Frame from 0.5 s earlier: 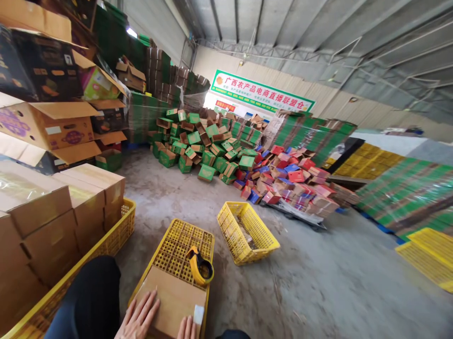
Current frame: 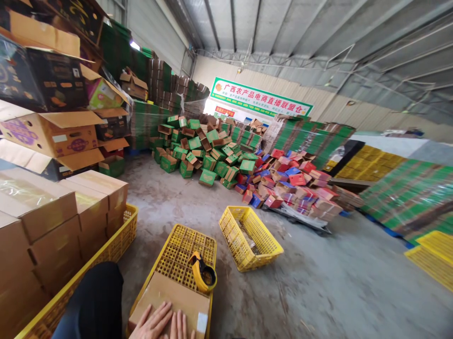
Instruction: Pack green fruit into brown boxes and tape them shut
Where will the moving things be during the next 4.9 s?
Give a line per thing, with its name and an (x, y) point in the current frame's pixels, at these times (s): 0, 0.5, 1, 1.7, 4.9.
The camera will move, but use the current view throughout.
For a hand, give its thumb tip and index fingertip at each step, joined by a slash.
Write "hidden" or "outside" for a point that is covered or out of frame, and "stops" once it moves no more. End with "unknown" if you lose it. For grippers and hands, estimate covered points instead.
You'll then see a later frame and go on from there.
taped brown cardboard box: (172, 308) (172, 317) (170, 304) (172, 307) (189, 312)
left hand: (162, 327)/(174, 312) (146, 315)/(154, 296) (149, 304)/(148, 287) (148, 301)/(148, 285) outside/(209, 315)

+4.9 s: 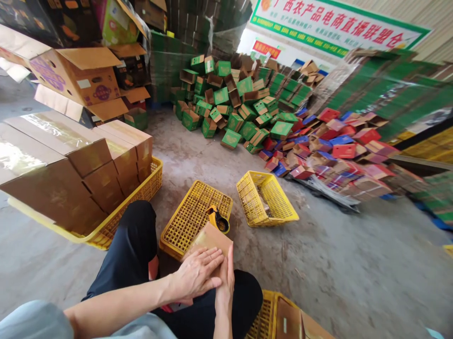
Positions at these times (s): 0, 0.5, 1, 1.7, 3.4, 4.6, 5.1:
taped brown cardboard box: (210, 250) (215, 254) (212, 253) (209, 254) (209, 255) (213, 260) (203, 248)
left hand: (223, 283)/(227, 257) (214, 255)/(219, 241) (208, 247)/(204, 223) (213, 227)/(212, 229) (212, 230)/(210, 228) (194, 242)/(193, 246) (182, 235)/(179, 228)
right hand: (226, 259)/(231, 246) (227, 259)/(232, 247) (227, 255)/(235, 245) (226, 241)/(229, 241) (224, 265)/(226, 253) (244, 272)/(245, 262) (236, 274)/(236, 263)

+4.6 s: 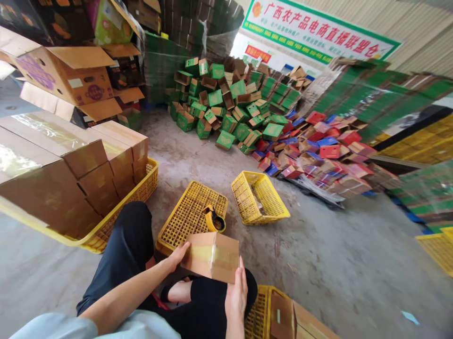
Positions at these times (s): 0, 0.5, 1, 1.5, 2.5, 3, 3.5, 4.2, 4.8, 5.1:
taped brown cardboard box: (211, 257) (201, 245) (191, 241) (192, 243) (191, 242) stops
left hand: (192, 240)/(191, 244) (180, 234)/(176, 227) (171, 236)/(168, 220) (180, 246)/(185, 232) (179, 257)/(192, 234) (180, 259)/(192, 234) (175, 257)/(189, 243) (165, 253)/(179, 239) (159, 251)/(172, 231) (168, 254)/(176, 235)

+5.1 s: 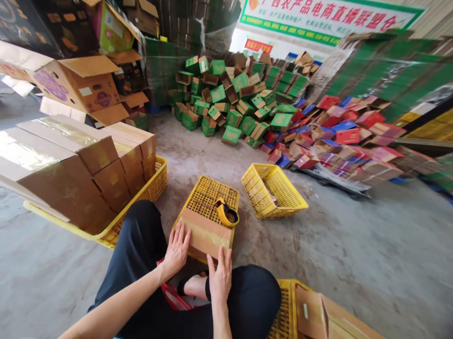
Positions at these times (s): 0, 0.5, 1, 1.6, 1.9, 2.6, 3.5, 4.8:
left hand: (183, 247)/(190, 228) (188, 252)/(198, 234) (187, 252)/(199, 234) (188, 253)/(202, 238) (176, 248)/(188, 228) (189, 250)/(203, 234) (185, 258)/(202, 237) (180, 240)/(187, 216)

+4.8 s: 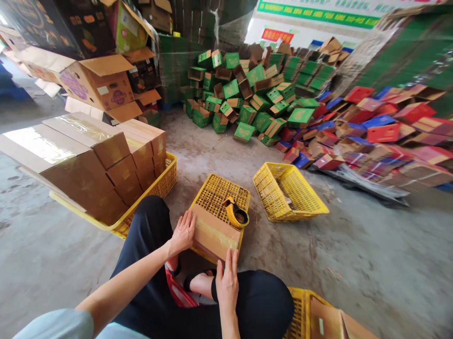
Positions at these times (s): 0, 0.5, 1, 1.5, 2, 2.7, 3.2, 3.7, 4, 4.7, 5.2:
taped brown cardboard box: (213, 235) (210, 235) (209, 233) (211, 234) (212, 234) (216, 239) (213, 220) (225, 233) (229, 235) (229, 235) (233, 236)
left hand: (187, 238)/(195, 215) (200, 237)/(205, 219) (222, 251)/(226, 235) (203, 237)/(207, 224) (198, 223)/(191, 206) (198, 219)/(197, 210) (222, 233)/(222, 213) (248, 263)/(244, 231) (255, 271)/(251, 239) (248, 259)/(246, 236) (232, 245)/(231, 220)
right hand: (219, 260)/(229, 248) (219, 260)/(229, 248) (220, 263)/(229, 249) (227, 241)/(236, 235) (228, 236)/(239, 232) (241, 248)/(247, 242) (226, 236)/(230, 227) (240, 240)/(246, 229) (246, 246)/(252, 236) (251, 240)/(252, 232) (251, 241)/(253, 232)

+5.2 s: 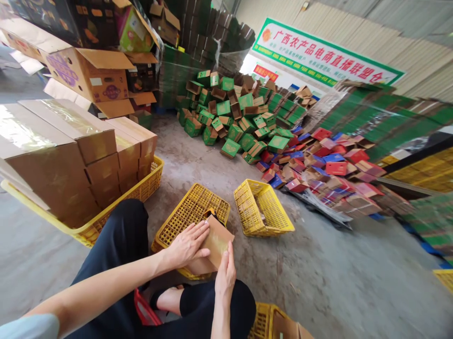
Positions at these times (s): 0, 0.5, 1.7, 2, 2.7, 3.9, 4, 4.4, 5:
left hand: (209, 254)/(211, 230) (222, 261)/(217, 231) (208, 267)/(216, 237) (207, 266)/(215, 239) (207, 251)/(214, 234) (221, 235)/(219, 230) (220, 232)/(220, 226) (216, 233)/(220, 223) (205, 266)/(212, 245)
right hand: (227, 251)/(229, 242) (224, 250)/(227, 241) (208, 266)/(213, 250) (208, 271)/(214, 255) (203, 251)/(215, 238) (187, 254)/(178, 229) (204, 247)/(198, 226) (222, 234)/(226, 225) (216, 231)/(223, 225)

